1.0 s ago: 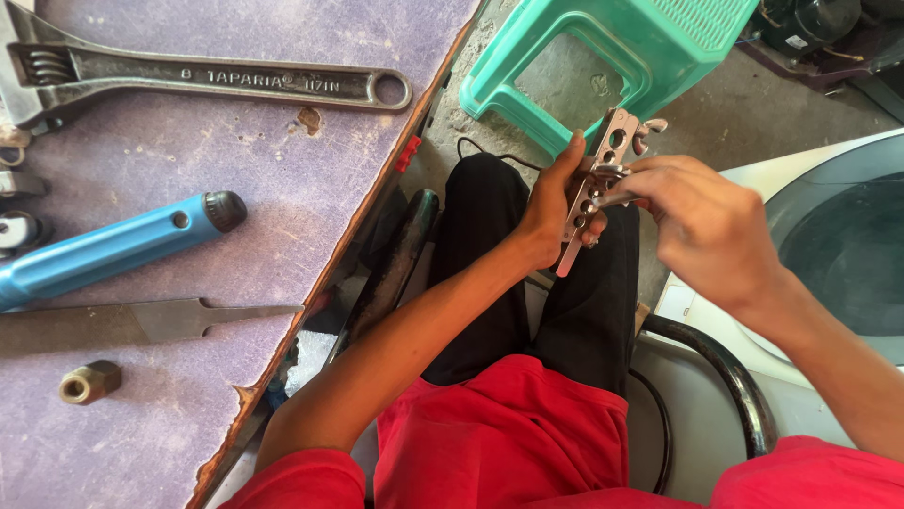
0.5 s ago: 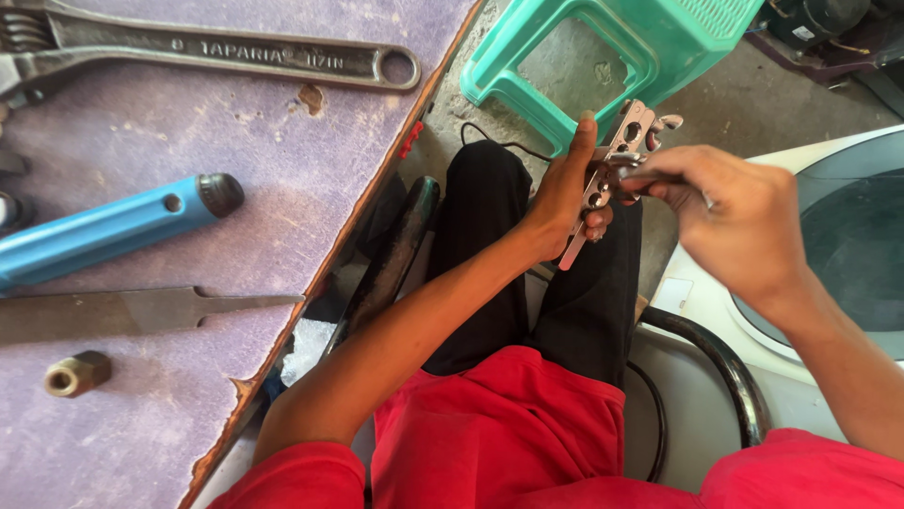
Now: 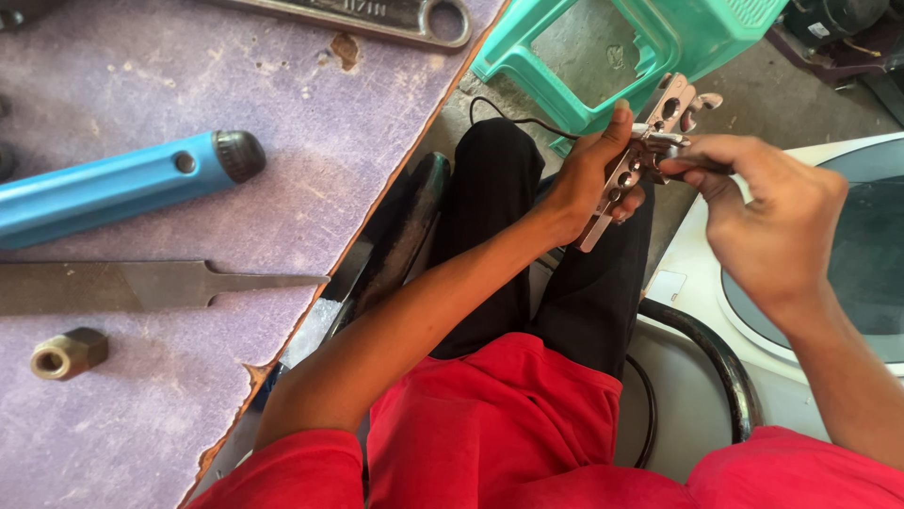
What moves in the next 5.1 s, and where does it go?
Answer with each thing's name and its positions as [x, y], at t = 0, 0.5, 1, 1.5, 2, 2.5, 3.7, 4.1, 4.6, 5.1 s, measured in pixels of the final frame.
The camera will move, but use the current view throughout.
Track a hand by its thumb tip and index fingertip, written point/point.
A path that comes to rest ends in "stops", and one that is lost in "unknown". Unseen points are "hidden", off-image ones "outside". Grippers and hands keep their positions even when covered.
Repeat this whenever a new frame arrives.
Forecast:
metal flaring bar with holes: [636, 163] [635, 163] [634, 159] [624, 160] [624, 153] [629, 164] [619, 178] [624, 178] [622, 184] [629, 190]
flaring yoke with T-handle: [664, 153] [662, 158] [673, 155] [668, 151] [657, 149] [669, 160] [687, 160] [673, 160] [657, 167] [657, 168]
left hand: [613, 106]/[654, 157] [622, 109]/[660, 161] [623, 103]/[650, 161] [626, 93]/[645, 153] [620, 89]/[643, 148] [632, 94]/[647, 145] [606, 102]/[653, 164] [611, 101]/[652, 168] [621, 119]/[637, 172] [631, 128]/[649, 173]
right hand: [700, 164]/[688, 147] [684, 170]/[683, 151] [672, 177]/[704, 143] [669, 162]/[701, 129] [664, 163]/[687, 143] [704, 136]/[729, 86] [735, 194]/[722, 174] [719, 204]/[725, 196] [706, 205]/[660, 187] [668, 187]/[659, 159]

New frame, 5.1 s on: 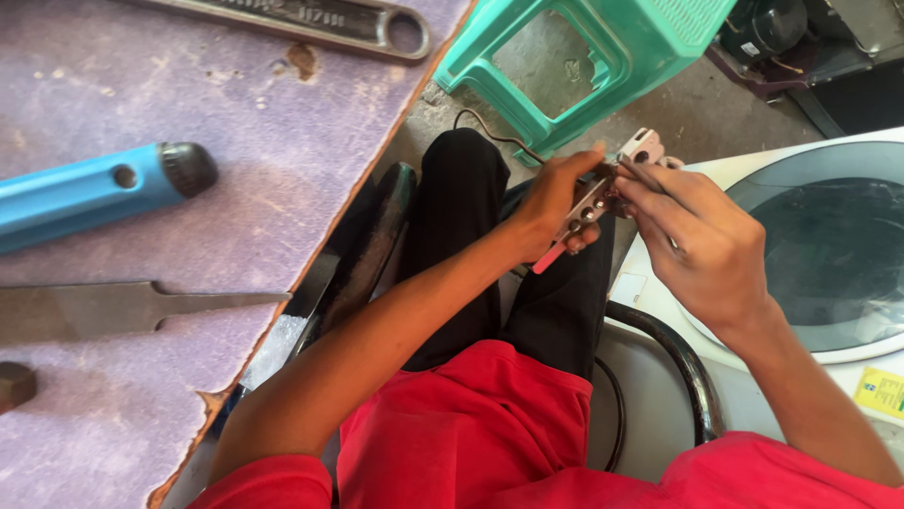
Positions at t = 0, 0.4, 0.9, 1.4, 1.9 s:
flaring yoke with T-handle: [621, 184] [638, 189] [634, 201] [626, 190] [616, 192]
left hand: [596, 143]/[613, 185] [585, 129]/[621, 174] [582, 126]/[617, 162] [580, 125]/[623, 163] [585, 136]/[620, 171]
right hand: [632, 202]/[624, 175] [661, 204]/[668, 176] [647, 221]/[660, 186] [630, 219]/[634, 197] [628, 214]/[630, 182]

